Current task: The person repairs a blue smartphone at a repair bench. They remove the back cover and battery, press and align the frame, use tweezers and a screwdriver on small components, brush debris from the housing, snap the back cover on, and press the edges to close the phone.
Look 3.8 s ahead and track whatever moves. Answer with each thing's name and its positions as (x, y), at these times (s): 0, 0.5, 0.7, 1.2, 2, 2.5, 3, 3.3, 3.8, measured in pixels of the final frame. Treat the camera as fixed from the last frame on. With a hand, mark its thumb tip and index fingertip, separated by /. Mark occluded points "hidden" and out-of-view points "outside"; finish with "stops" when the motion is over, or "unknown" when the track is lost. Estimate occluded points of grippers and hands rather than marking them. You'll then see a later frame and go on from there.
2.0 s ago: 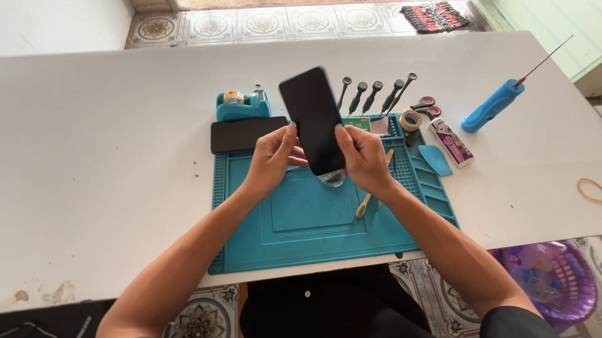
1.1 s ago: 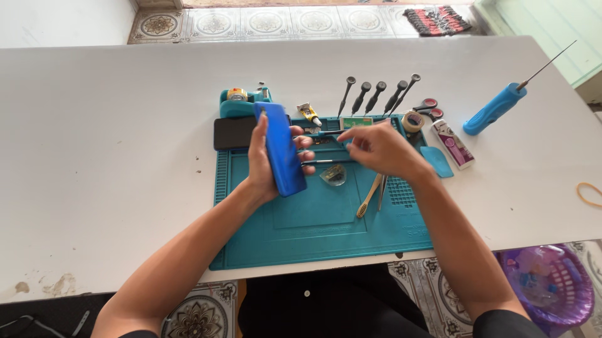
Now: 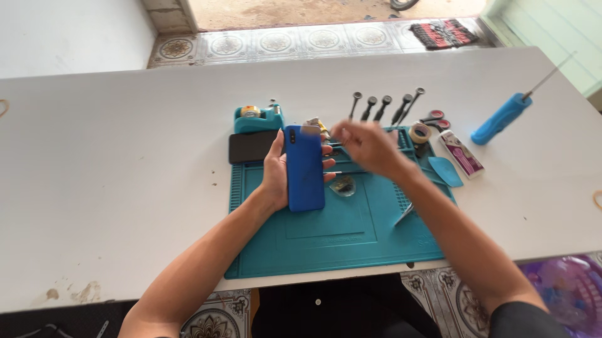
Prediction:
blue smartphone: (305, 168) (311, 172) (313, 173) (313, 173) (306, 177) (309, 177) (313, 180) stops
wooden toothbrush: (337, 132) (353, 161) (377, 185) (366, 202) stops
metal craft knife: (346, 173) (346, 173) (346, 173) (348, 164) (361, 122) (351, 159) (353, 161) (351, 160) (356, 158)
left hand: (276, 130)/(323, 136) (282, 131)/(331, 139) (290, 133)/(334, 141) (291, 134)/(332, 146) (270, 127)/(315, 131) (281, 127)/(319, 131) (293, 132)/(322, 136) stops
right hand: (338, 139)/(332, 140) (353, 161)/(364, 164) (369, 174)/(374, 175) (357, 165)/(358, 163) (368, 133)/(368, 128) (355, 160)/(362, 163) stops

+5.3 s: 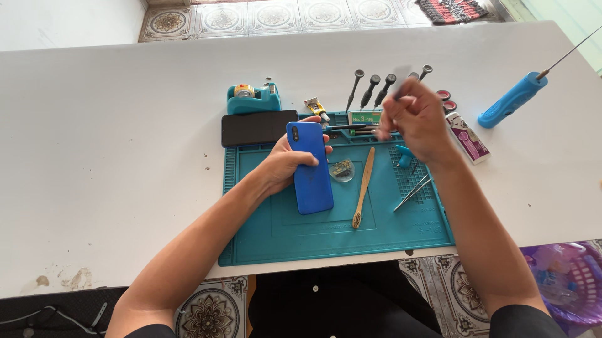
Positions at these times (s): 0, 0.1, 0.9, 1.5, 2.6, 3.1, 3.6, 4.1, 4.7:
metal craft knife: (395, 101) (393, 107) (348, 152) (350, 150) (349, 152) (355, 165) (350, 152) stops
left hand: (316, 163)/(319, 118) (315, 161)/(320, 118) (300, 122)/(319, 122) (300, 123)/(319, 121) (302, 122)/(320, 121) (315, 139)/(319, 121) (317, 143)/(321, 122) (307, 127)/(323, 124) (307, 127)/(323, 124)
right hand: (383, 102)/(386, 106) (372, 111)/(371, 114) (337, 156)/(335, 159) (338, 156)/(338, 161) (336, 158)/(341, 163) (336, 171)/(344, 173) (336, 157)/(342, 165) (332, 157)/(350, 169) (334, 157)/(353, 169)

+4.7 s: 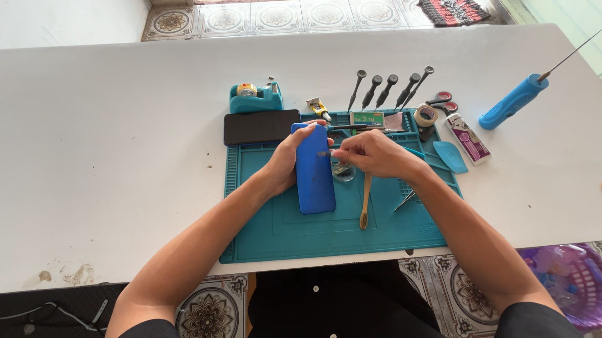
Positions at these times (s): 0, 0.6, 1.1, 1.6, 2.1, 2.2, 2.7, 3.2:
metal craft knife: (349, 152) (349, 152) (362, 146) (353, 154) (351, 170) stops
left hand: (309, 126)/(325, 123) (310, 126)/(325, 123) (321, 154)/(324, 123) (318, 133)/(327, 126) stops
right hand: (335, 156)/(354, 168) (334, 157)/(354, 168) (347, 151)/(361, 163) (339, 160)/(355, 171) (336, 175)/(353, 182) (335, 179)/(353, 185) stops

